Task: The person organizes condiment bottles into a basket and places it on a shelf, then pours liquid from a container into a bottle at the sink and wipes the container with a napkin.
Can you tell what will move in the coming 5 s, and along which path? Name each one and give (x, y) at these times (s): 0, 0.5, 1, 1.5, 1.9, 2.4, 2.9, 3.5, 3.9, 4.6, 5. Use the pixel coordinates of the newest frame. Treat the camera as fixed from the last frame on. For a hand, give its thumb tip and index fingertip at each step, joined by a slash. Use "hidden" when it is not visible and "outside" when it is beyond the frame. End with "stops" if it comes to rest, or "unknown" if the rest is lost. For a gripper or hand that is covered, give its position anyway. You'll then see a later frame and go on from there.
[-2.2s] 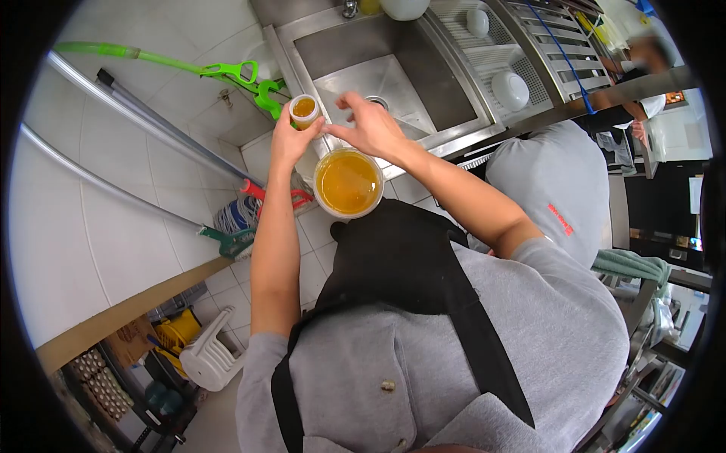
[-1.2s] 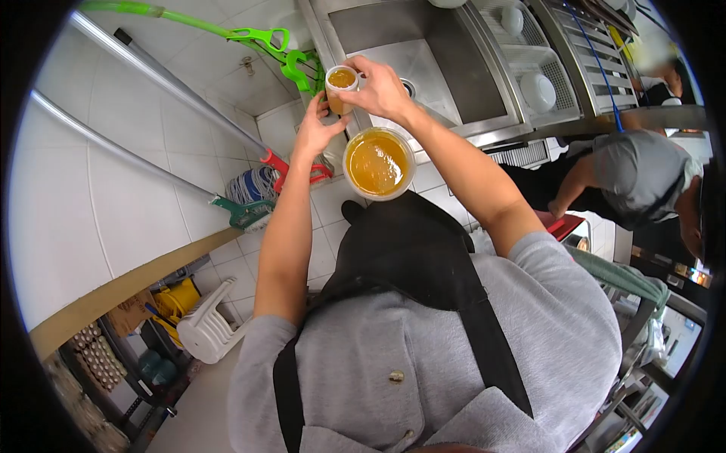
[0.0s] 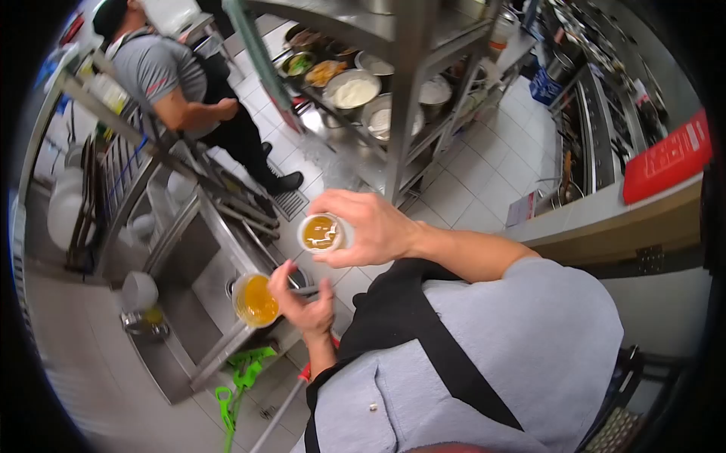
clear squeeze bottle of yellow oil: (322, 234) (525, 129) (561, 85) (546, 50) (517, 30) (514, 25) (518, 21) (511, 28) stops
translucent squeeze bottle cap: hidden hidden hidden hidden (543, 45) (520, 17) (515, 18) stops
left hand: (326, 276)/(288, 263) (513, 158)/(500, 125) (516, 68)/(508, 55) (497, 69)/(484, 56) (547, 50)/(540, 41) (523, 22)/(515, 13) (518, 24)/(506, 12) (517, 28)/(506, 25) (517, 28)/(508, 22) (516, 29)/(505, 23) (518, 26)/(501, 18)
right hand: (325, 258)/(315, 219) (520, 138)/(529, 121) (558, 84)/(568, 81) (544, 48)/(550, 46) (515, 27)/(518, 26) (515, 29)/(511, 19) (522, 20)/(511, 10) (518, 21)/(512, 20) (515, 16)/(503, 9) (521, 23)/(511, 15) (519, 24)/(509, 19)

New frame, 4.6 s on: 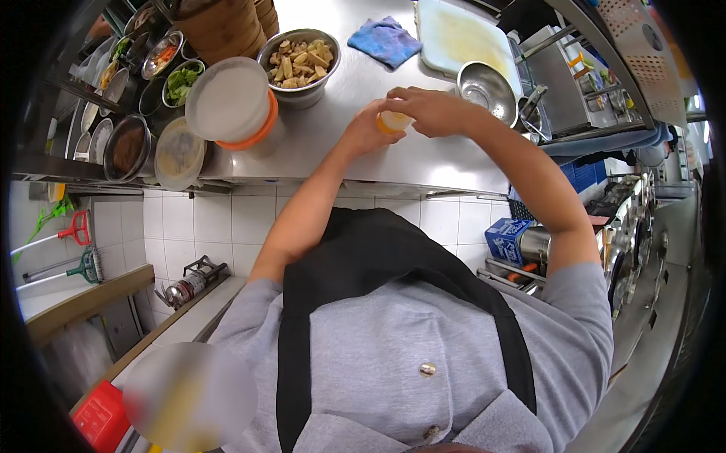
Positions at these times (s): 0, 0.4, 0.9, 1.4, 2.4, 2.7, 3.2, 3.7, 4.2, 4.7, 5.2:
clear squeeze bottle of yellow oil: (391, 123) (393, 120) (398, 130) (405, 136) hidden hidden hidden hidden hidden hidden hidden
left hand: (403, 135)/(396, 106) (416, 133)/(399, 91) (409, 142)/(407, 101) (421, 139)/(414, 111) unknown
right hand: (405, 130)/(378, 94) (401, 129)/(394, 104) (407, 136)/(415, 121) (401, 137)/(414, 119) unknown

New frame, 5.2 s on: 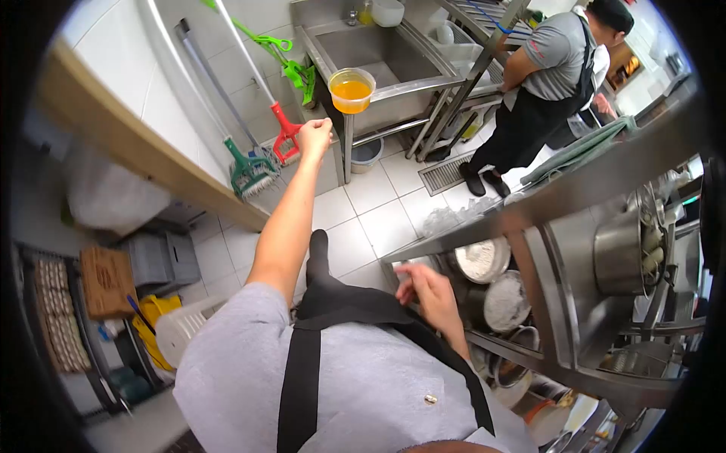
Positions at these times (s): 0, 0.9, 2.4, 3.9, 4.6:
clear plastic tub of yellow oil: (352, 92) (349, 95) outside (530, 446) (532, 446)
left hand: (328, 119)/(329, 125) (332, 91)/(331, 95) outside (536, 439)/(534, 437) (536, 442)/(535, 439)
right hand: (414, 272)/(397, 273) (372, 96)/(375, 100) outside unknown

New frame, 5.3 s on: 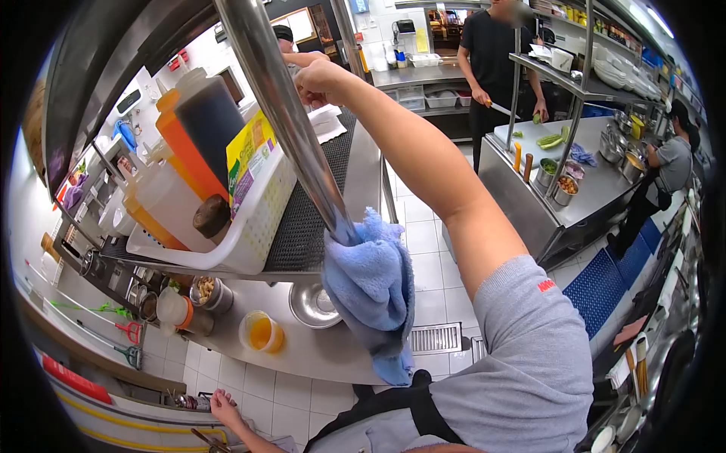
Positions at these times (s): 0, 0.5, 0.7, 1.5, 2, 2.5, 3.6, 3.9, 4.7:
clear plastic tub of yellow oil: (262, 333) (262, 333) (262, 333) (262, 333) (262, 333) (257, 331) (266, 337) (270, 339) (248, 344)
white paper napkin: hidden hidden (313, 100) (327, 361) (263, 352) (234, 317) (265, 318) (283, 318) (272, 354)
left hand: (217, 392)/(219, 389) (219, 394)/(219, 390) (217, 394)/(219, 390) (330, 376)/(330, 346) (234, 350)/(251, 348) (235, 324)/(237, 327) (243, 326)/(244, 330) (249, 331)/(250, 333) (255, 348)/(269, 345)
right hand: (290, 91)/(291, 95) (291, 91)/(275, 70) (280, 72)/(274, 72) (338, 394)/(330, 383) (284, 354)/(275, 347) (237, 318)/(242, 315) (267, 324)/(273, 321) (278, 314)/(286, 313) (276, 359)/(270, 349)

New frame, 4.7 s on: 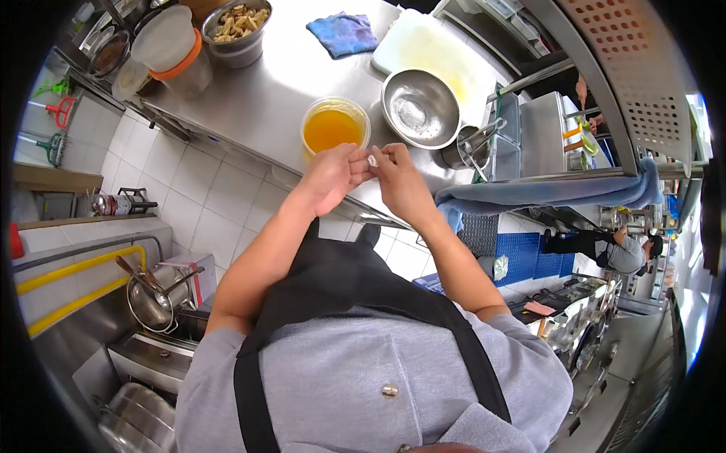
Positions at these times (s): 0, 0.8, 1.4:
white paper napkin: (373, 161) (406, 175) (424, 184)
left hand: (354, 143)/(375, 146) (311, 103)/(309, 112) (294, 120)/(296, 126)
right hand: (377, 171)/(373, 152) (364, 124)/(369, 123) (427, 169)/(418, 169)

